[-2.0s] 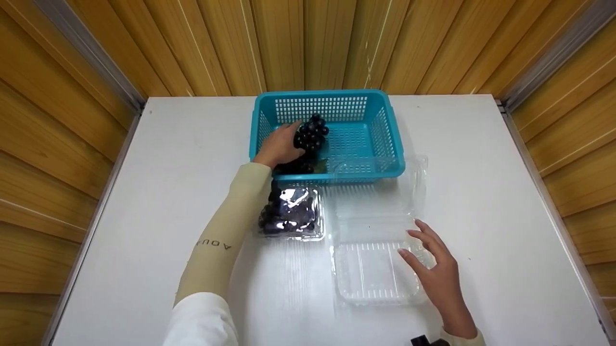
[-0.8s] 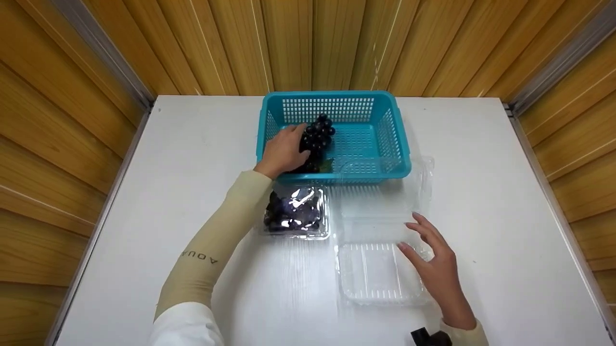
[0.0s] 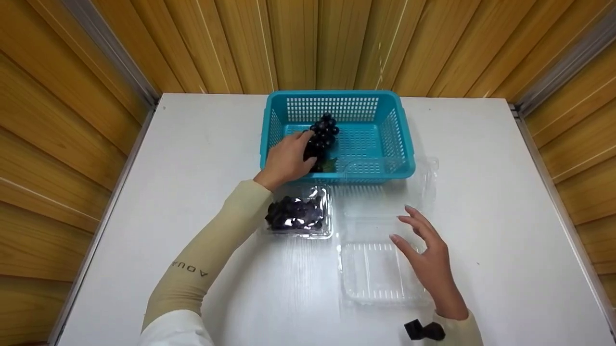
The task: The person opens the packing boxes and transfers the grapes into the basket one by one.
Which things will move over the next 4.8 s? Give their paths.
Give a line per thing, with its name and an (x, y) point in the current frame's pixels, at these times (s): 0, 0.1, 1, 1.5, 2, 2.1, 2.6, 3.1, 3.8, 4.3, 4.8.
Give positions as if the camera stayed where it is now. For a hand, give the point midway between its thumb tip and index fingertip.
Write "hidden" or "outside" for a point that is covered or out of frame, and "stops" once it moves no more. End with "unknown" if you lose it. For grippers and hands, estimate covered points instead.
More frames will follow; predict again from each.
left hand: (320, 147) (319, 148) (318, 162) (318, 175) (318, 182) (317, 184) (315, 194) (315, 204) (312, 215) stops
right hand: (400, 230) (399, 228) (385, 224) (375, 221) (369, 221) (368, 221) (359, 223) (351, 225) (344, 226) (341, 228) (329, 228)

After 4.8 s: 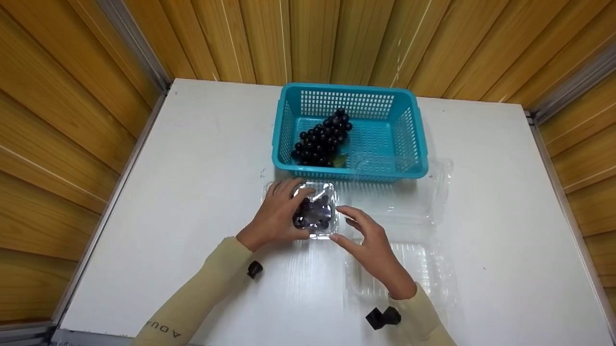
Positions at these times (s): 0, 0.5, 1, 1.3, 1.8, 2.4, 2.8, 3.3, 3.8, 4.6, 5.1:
left hand: (321, 214) (323, 215) (323, 215) (324, 217) (323, 217) (323, 218) (319, 214) (319, 210) (320, 207) (320, 180) (323, 171)
right hand: (339, 224) (329, 223) (323, 222) (322, 221) (319, 222) (320, 221) (320, 221) (328, 220) (333, 213) (336, 217) (322, 236)

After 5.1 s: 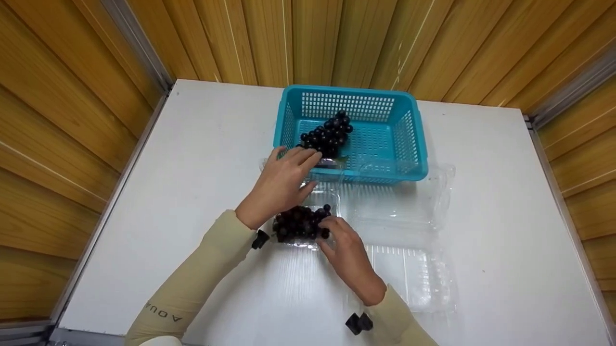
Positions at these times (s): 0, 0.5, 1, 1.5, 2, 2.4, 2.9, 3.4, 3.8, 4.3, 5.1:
clear plastic clamshell box: (305, 206) (305, 206) (305, 207) (305, 207) (305, 206) (305, 207) (304, 207) (304, 208) (304, 211) (302, 214) (300, 230)
bunch of dark purple grapes: (303, 223) (303, 223) (303, 223) (303, 223) (306, 224) (306, 225) (306, 222) (307, 216) (306, 208) (310, 198) (324, 176)
left hand: (324, 173) (324, 178) (319, 200) (320, 221) (318, 230) (322, 232) (315, 230) (316, 222) (315, 214) (317, 202) (331, 182)

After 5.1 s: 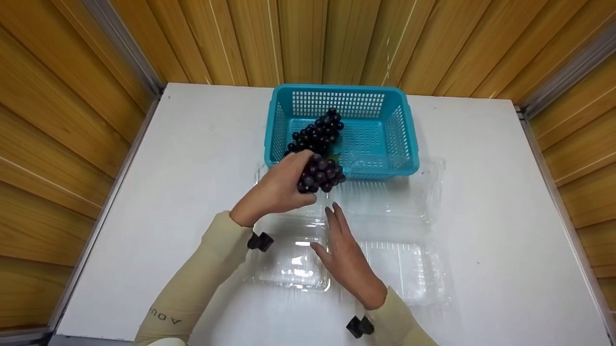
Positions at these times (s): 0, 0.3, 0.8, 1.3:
bunch of dark purple grapes: (314, 174) (319, 164) (325, 145) (329, 132)
left hand: (322, 180) (327, 168) (334, 150) (338, 138)

